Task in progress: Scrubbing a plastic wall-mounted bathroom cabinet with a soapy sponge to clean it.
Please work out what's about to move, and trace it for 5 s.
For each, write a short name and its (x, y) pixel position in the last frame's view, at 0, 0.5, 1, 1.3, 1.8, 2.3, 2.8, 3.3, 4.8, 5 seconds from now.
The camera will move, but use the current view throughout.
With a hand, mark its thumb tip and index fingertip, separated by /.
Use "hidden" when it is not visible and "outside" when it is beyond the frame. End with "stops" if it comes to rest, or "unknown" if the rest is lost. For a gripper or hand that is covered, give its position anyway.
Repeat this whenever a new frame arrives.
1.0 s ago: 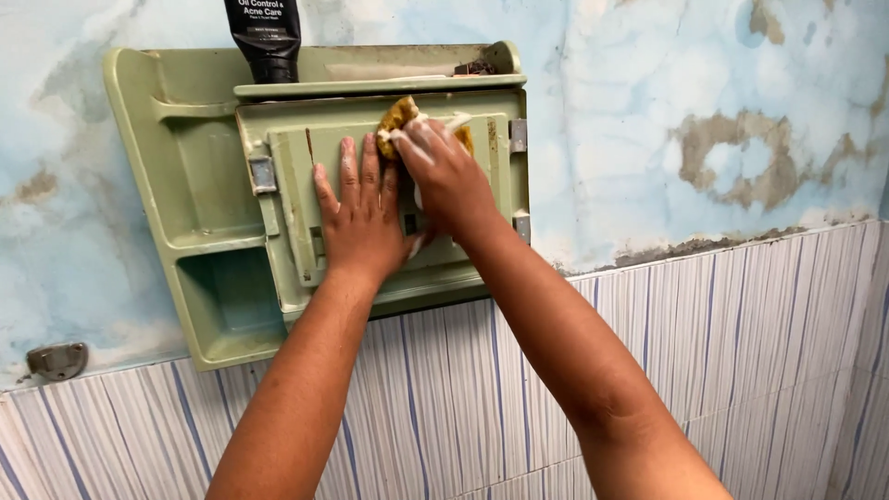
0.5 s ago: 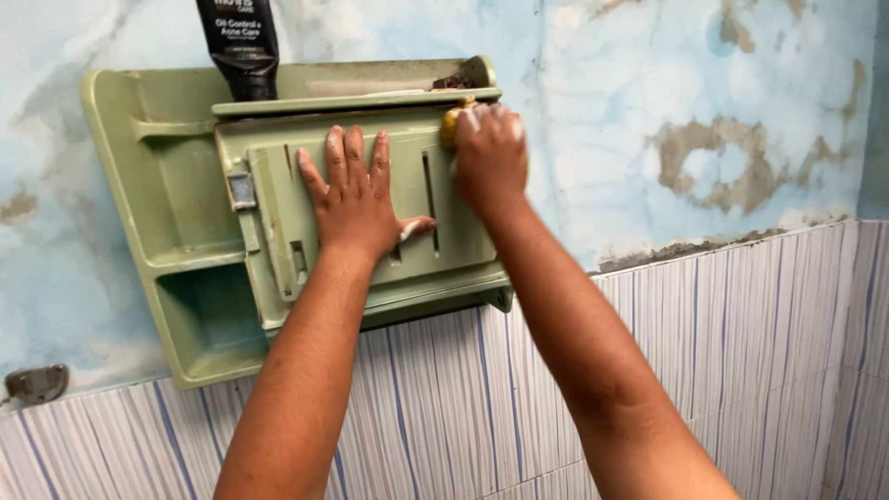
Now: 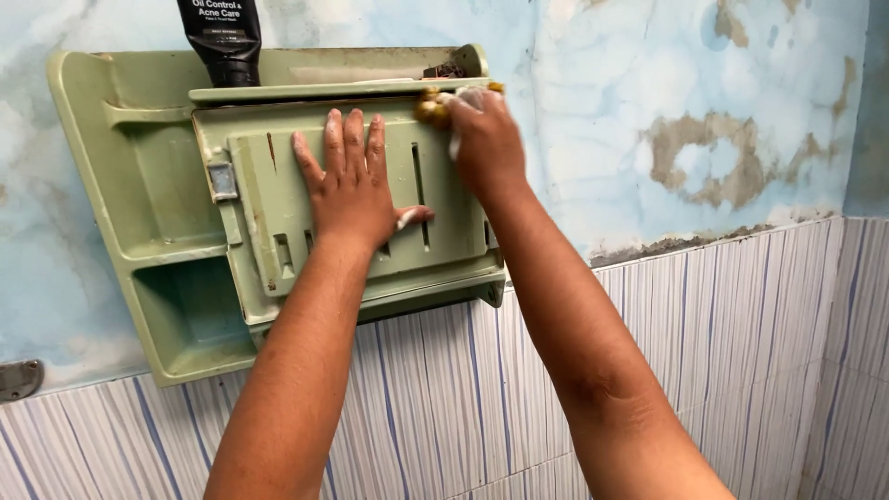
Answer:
yellow soapy sponge: (450, 106) (445, 111) (447, 103) (449, 108) (382, 108) (356, 114) (309, 115) (398, 109) (349, 125) (400, 125)
left hand: (426, 216)/(376, 119) (431, 211)/(391, 118) (437, 197)/(387, 111) (436, 201)/(377, 114) (393, 199)/(335, 123) (351, 217)/(279, 129) (331, 224)/(265, 147) (339, 229)/(257, 152) (316, 246)/(282, 203) (324, 236)/(286, 197)
right hand: (457, 118)/(445, 108) (453, 134)/(439, 119) (451, 143)/(438, 104) (460, 147)/(443, 109) (369, 153)/(359, 122) (351, 152)/(336, 117) (289, 159)/(287, 120) (375, 144)/(379, 116) (343, 156)/(343, 120) (392, 165)/(395, 123)

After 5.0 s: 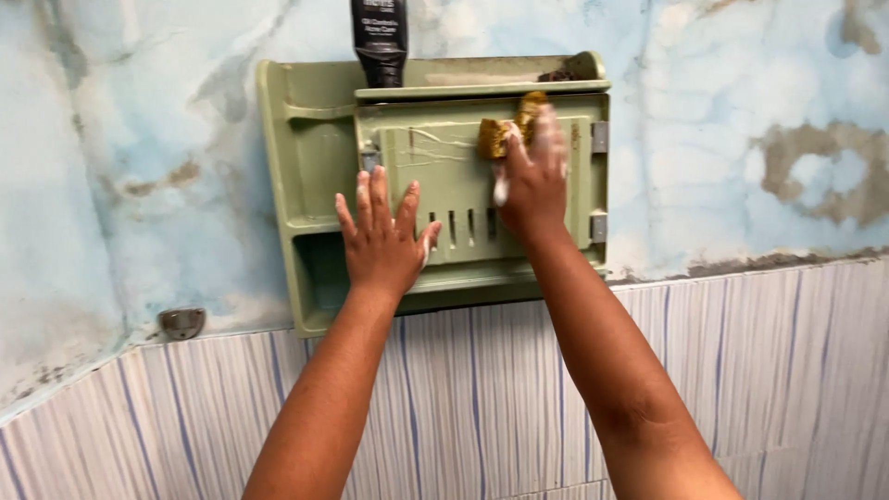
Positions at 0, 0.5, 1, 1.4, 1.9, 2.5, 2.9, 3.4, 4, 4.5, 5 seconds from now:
yellow soapy sponge: (513, 129) (500, 200) (530, 176) (551, 159) (555, 210) (570, 189) (571, 173) (570, 185) (553, 252) (558, 262) (533, 264)
left hand: (441, 221)/(415, 187) (469, 221)/(426, 177) (505, 241)/(480, 176) (537, 252)/(519, 183) (539, 256)/(528, 187) (547, 246)/(543, 196) (546, 247)/(543, 197) (535, 257)/(538, 217) (530, 281)/(534, 221) (505, 305)/(514, 258) (452, 330)/(463, 281)
right hand: (501, 164)/(509, 127) (487, 227)/(496, 215) (535, 203)/(528, 169) (561, 186)/(555, 157) (563, 227)/(556, 212) (575, 210)/(579, 196) (585, 188)/(582, 176) (578, 204)/(582, 193) (543, 280)/(549, 250) (550, 303)/(545, 267) (527, 291)/(520, 279)

